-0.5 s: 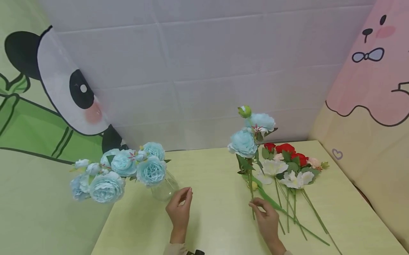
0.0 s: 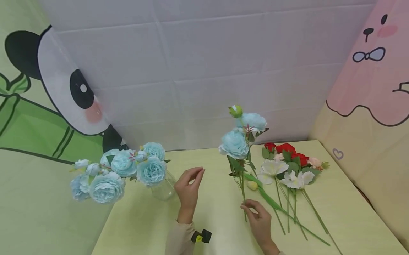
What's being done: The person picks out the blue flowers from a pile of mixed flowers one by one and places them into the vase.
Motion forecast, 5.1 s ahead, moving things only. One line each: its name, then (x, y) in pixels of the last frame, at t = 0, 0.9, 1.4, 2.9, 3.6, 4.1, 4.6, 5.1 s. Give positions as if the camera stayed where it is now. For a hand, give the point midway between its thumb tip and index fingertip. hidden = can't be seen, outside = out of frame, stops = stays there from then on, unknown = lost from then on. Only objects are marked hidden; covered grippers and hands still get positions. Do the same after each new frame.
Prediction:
light blue peony stem: (240, 147) (225, 152) (225, 154) (221, 155) (211, 154) (218, 160) (223, 165) (231, 173)
left hand: (197, 169) (209, 153) (211, 160) (211, 164) (200, 162) (202, 166) (203, 172) (212, 172)
right hand: (237, 204) (230, 209) (231, 210) (232, 211) (252, 207) stops

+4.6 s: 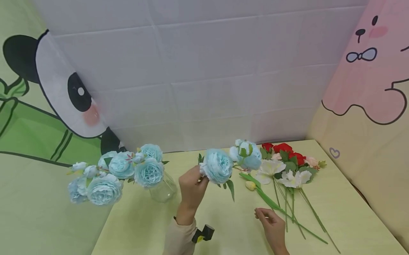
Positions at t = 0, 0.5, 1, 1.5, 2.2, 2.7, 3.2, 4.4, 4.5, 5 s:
light blue peony stem: (220, 165) (228, 173) (229, 175) (225, 174) (196, 163) (180, 160) (165, 157) (152, 146) (153, 147) (152, 154)
left hand: (201, 172) (209, 172) (211, 173) (206, 172) (178, 166) unknown

